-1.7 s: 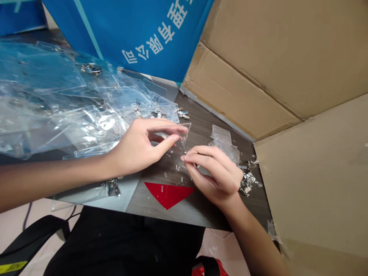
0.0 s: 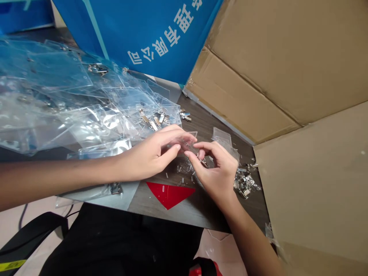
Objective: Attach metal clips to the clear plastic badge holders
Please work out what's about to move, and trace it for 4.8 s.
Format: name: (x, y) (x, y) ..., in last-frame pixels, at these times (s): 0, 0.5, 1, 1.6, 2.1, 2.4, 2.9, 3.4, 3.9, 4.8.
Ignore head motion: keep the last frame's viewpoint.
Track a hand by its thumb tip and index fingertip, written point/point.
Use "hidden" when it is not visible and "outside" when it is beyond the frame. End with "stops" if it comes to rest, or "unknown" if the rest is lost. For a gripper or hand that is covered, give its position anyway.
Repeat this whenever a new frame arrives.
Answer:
metal badge clip: (203, 160) (199, 162) (187, 149) (188, 149) (189, 148) (188, 150) (193, 149) (198, 148) (202, 148) (198, 154)
left hand: (183, 148)/(196, 145) (182, 148)/(196, 143) (185, 152)/(195, 143) (181, 145)/(190, 135) (183, 149)/(192, 139) (186, 144)/(193, 138) (184, 147)/(197, 147) (183, 142)/(195, 147) (186, 146)/(194, 142) (189, 151)/(197, 155)
right hand: (190, 150)/(191, 150) (190, 151)/(187, 154) (186, 152)/(184, 152) (195, 148)/(190, 146) (193, 148)/(187, 152) (188, 147)/(186, 157) (190, 149)/(188, 155) (188, 153)/(182, 148) (199, 149)/(200, 150) (195, 152)/(191, 152)

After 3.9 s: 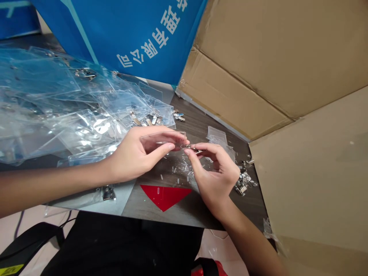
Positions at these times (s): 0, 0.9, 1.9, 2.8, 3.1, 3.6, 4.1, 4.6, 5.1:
clear plastic badge holder: (166, 143) (162, 147) (162, 133) hidden hidden hidden hidden hidden hidden
metal badge clip: (193, 148) (189, 154) (182, 144) hidden hidden hidden hidden hidden hidden
clear plastic badge holder: hidden hidden hidden hidden (220, 150) (215, 148) (188, 134) (173, 133) (176, 146)
left hand: (177, 147)/(185, 142) (180, 152)/(187, 155) (173, 131)/(178, 129) unknown
right hand: (191, 149)/(192, 150) (186, 152)/(182, 152) (188, 153)/(190, 145) (236, 166)/(236, 165) (235, 142)/(229, 142) (224, 147)/(222, 152) (188, 132)/(181, 143) (180, 142)/(177, 143) (183, 153)/(173, 148)

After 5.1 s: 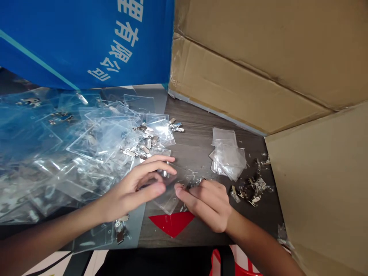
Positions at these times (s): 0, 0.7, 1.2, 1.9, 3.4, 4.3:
clear plastic badge holder: (174, 190) (171, 187) (169, 182) (160, 180) (168, 178) (164, 174)
metal badge clip: (189, 188) (190, 195) (190, 200) (180, 203) (179, 200) (178, 192)
left hand: (164, 184)/(176, 177) (165, 189)/(172, 165) (171, 188)/(175, 155) (165, 180)/(172, 161) (173, 194)/(175, 167) (172, 187)/(163, 162)
right hand: (183, 196)/(171, 197) (179, 184)/(176, 185) (171, 195)/(167, 194) (172, 186)/(172, 191) (168, 209)/(181, 210) (172, 196)/(175, 204)

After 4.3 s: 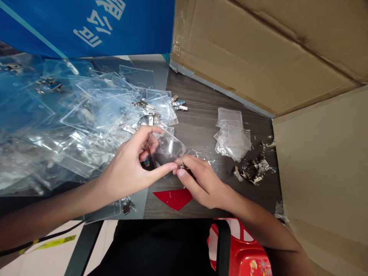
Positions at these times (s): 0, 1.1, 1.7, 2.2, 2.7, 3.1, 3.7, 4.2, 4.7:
clear plastic badge holder: (167, 149) (163, 149) (159, 140) (154, 118) (148, 95) (143, 74) stops
metal badge clip: (182, 166) (179, 163) (176, 159) (174, 132) (172, 102) (169, 76) stops
clear plastic badge holder: hidden hidden hidden hidden (229, 140) (227, 137) (222, 135) (197, 149) (181, 149)
metal badge clip: hidden hidden hidden hidden hidden hidden hidden (238, 155) (204, 165)
left hand: (175, 163)/(165, 138) (171, 159)/(165, 139) (165, 152)/(156, 122) unknown
right hand: (176, 171)/(178, 179) (177, 167)/(175, 175) (171, 168)/(169, 151) (255, 144)/(256, 137) (251, 126)/(239, 120) (219, 143)/(223, 139) (220, 143)/(214, 140) (217, 147)/(218, 137) (182, 161)/(183, 159)

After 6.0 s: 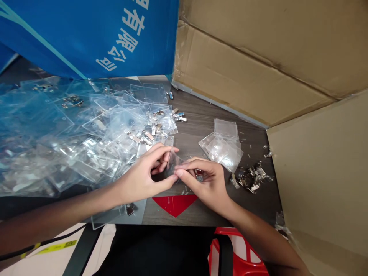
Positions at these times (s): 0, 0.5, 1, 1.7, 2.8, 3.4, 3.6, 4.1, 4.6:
clear plastic badge holder: (174, 163) (164, 155) (166, 157) (165, 154) (169, 157) (168, 156) (168, 157) (164, 152) (164, 155)
metal badge clip: (200, 176) (189, 170) (199, 158) (195, 159) (195, 160) (190, 163) (190, 164) (186, 164) (185, 166)
left hand: (178, 173)/(182, 154) (168, 159)/(175, 141) (173, 159)/(165, 156) (171, 156)/(164, 158) (176, 161)/(165, 158) (176, 163)/(166, 158) (176, 165)/(167, 160) (173, 159)/(163, 150) (176, 169)/(174, 146)
right hand: (175, 172)/(174, 174) (186, 162)/(174, 159) (185, 156)/(192, 161) (185, 155)/(178, 157) (181, 166)/(186, 159) (181, 162)/(187, 162) (176, 169)/(185, 165) (177, 168)/(178, 160) (177, 171)/(177, 165)

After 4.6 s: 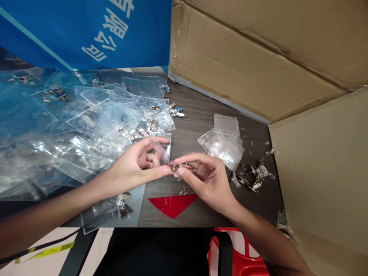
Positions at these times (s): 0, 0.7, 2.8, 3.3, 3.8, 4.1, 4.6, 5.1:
metal badge clip: (182, 166) (186, 173) hidden hidden hidden hidden hidden hidden
clear plastic badge holder: hidden (213, 145) (213, 145) (210, 148) (210, 146) (196, 132) (179, 150) (175, 156)
metal badge clip: hidden hidden (212, 140) (205, 146) (230, 141) (231, 150) (208, 164) (202, 169)
right hand: (173, 172)/(174, 165) (175, 174)/(175, 175) (214, 144)/(212, 137) (208, 152)/(208, 141) (216, 139)/(214, 138) (206, 142)/(215, 148) (185, 160)/(183, 162) (180, 164)/(175, 168)

